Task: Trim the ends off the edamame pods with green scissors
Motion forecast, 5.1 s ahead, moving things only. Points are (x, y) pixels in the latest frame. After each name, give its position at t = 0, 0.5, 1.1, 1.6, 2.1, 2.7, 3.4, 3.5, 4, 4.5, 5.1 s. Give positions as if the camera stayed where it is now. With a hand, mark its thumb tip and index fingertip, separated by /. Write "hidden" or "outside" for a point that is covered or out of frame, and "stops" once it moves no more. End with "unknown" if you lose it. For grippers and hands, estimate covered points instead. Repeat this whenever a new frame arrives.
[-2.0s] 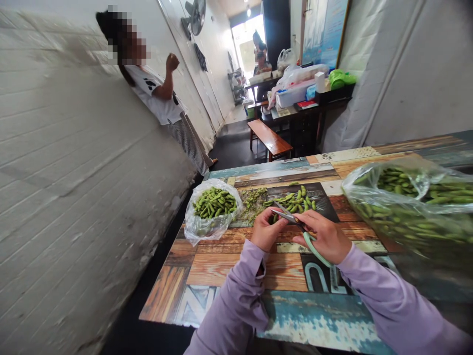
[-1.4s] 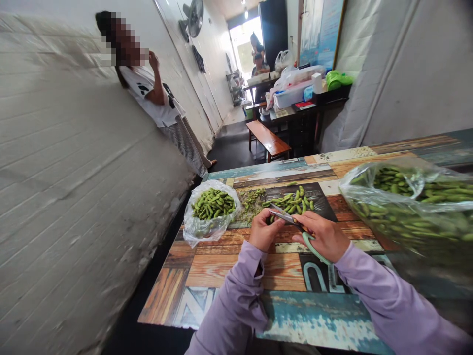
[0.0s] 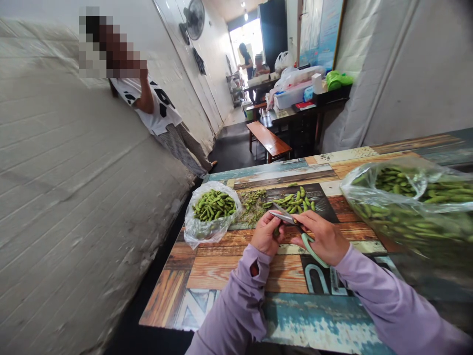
green-handled scissors: (302, 231) (301, 231) (305, 225) (310, 221) (309, 221) (308, 222) (305, 224) stops
small bunch of edamame pods: (277, 227) (277, 228) (273, 224) (271, 213) (272, 215) (277, 215) (277, 216) stops
left hand: (284, 218)/(281, 216) (283, 217)/(280, 216) (276, 212)/(274, 214) (277, 210)/(277, 210) (275, 214)/(277, 216) (280, 218)/(278, 216) (283, 214)/(286, 211) (284, 215)/(285, 214) (282, 215)/(283, 209) (287, 218)/(281, 216) (286, 215)/(284, 218)
right hand: (295, 239)/(289, 218) (295, 239)/(290, 219) (298, 230)/(295, 216) (301, 225)/(300, 210) (301, 224)/(300, 210) (300, 227)/(298, 213) (299, 229)/(297, 216) (299, 229)/(296, 217) (297, 231)/(295, 217) stops

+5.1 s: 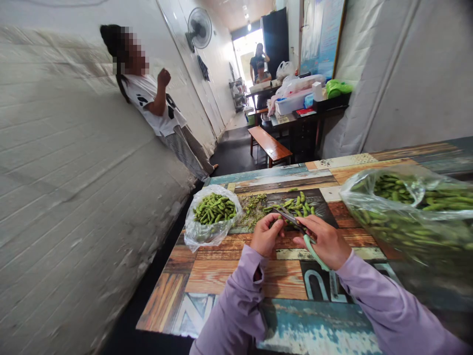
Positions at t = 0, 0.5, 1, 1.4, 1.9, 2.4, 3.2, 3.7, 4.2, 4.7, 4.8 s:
green-handled scissors: (304, 232) (303, 234) (303, 234) (302, 233) (304, 231) (303, 232) (303, 233) (311, 224) (307, 224) stops
left hand: (286, 220)/(285, 222) (288, 222)/(288, 221) (289, 223)/(290, 224) (288, 223)/(290, 225) (276, 216)/(272, 216) (285, 222)/(278, 222) (282, 219)/(276, 220) (279, 214)/(277, 213) (290, 221)/(288, 221) (279, 218)/(278, 217) (279, 217)/(280, 215)
right hand: (297, 238)/(294, 221) (296, 241)/(292, 223) (296, 243)/(291, 223) (296, 242)/(292, 226) (297, 238)/(294, 218) (295, 240)/(293, 221) (295, 239)/(293, 224) (302, 227)/(301, 213) (301, 228)/(298, 215) stops

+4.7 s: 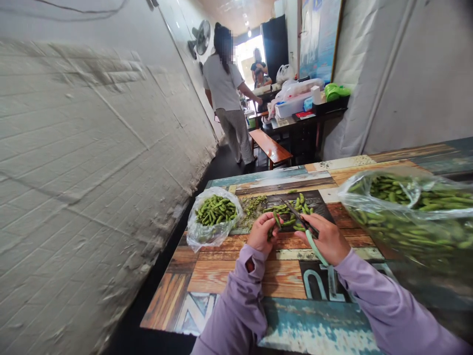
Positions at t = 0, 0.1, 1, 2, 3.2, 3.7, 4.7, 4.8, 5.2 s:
green-handled scissors: (305, 225) (305, 225) (301, 234) (304, 229) (302, 233) (309, 224) (306, 226) stops
small bunch of edamame pods: (274, 225) (274, 225) (273, 225) (269, 222) (272, 229) (263, 224) (272, 220) stops
left hand: (278, 218)/(278, 218) (278, 218)/(279, 216) (289, 224)/(288, 222) (282, 220)/(278, 219) (281, 221)/(275, 220) (264, 211)/(266, 214) (283, 220)/(279, 220) (284, 222)/(278, 221) (282, 220)/(281, 217)
right hand: (298, 231)/(297, 217) (299, 231)/(298, 218) (295, 242)/(291, 222) (297, 236)/(294, 221) (296, 239)/(292, 223) (301, 228)/(300, 214) (300, 230)/(298, 217) stops

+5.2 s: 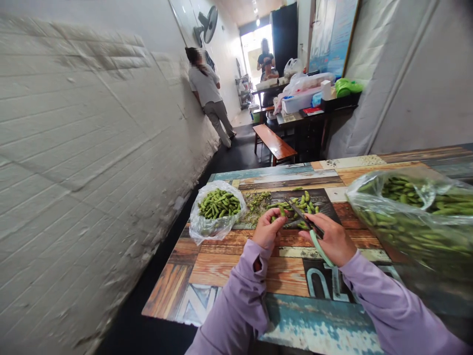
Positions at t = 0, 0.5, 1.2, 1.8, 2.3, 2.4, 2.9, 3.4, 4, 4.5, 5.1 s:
left hand: (288, 217)/(286, 214) (288, 217)/(282, 215) (291, 219)/(289, 217) (292, 220)/(294, 219) (293, 220)/(296, 217) (293, 220)/(297, 217) (293, 220)/(297, 219) (289, 219)/(290, 222) (281, 212)/(278, 213) (283, 213)/(279, 213) (287, 218)/(282, 216)

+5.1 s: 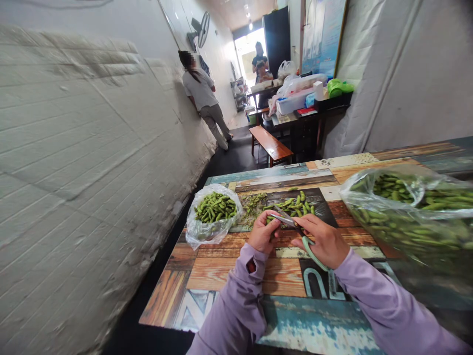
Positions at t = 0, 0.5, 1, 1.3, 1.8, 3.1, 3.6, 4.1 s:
green-handled scissors: (302, 232) (302, 231) (307, 225) (307, 224) (313, 220) (318, 208) (308, 213) (299, 217)
small bunch of edamame pods: (272, 223) (273, 222) (270, 230) (233, 209) hidden hidden hidden hidden
large clear plastic bag of edamame: (417, 216) (417, 216) (417, 216) (417, 216) (417, 216) (417, 216) (453, 213) (436, 213)
left hand: (282, 220)/(277, 218) (282, 219)/(277, 218) (275, 218)/(271, 218) (238, 200)/(235, 200) (220, 198)/(220, 200) (299, 212)/(302, 206) (409, 188)/(412, 192) (405, 207)/(384, 181)
right hand: (295, 239)/(290, 221) (296, 238)/(292, 224) (301, 231)/(299, 217) (302, 229)/(300, 217) (305, 225)/(306, 212) (313, 209)/(312, 200) unknown

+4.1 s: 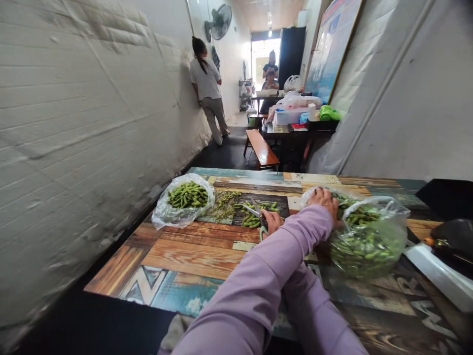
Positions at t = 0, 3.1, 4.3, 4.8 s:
large clear plastic bag of edamame: (361, 233) hidden (358, 241) (356, 243)

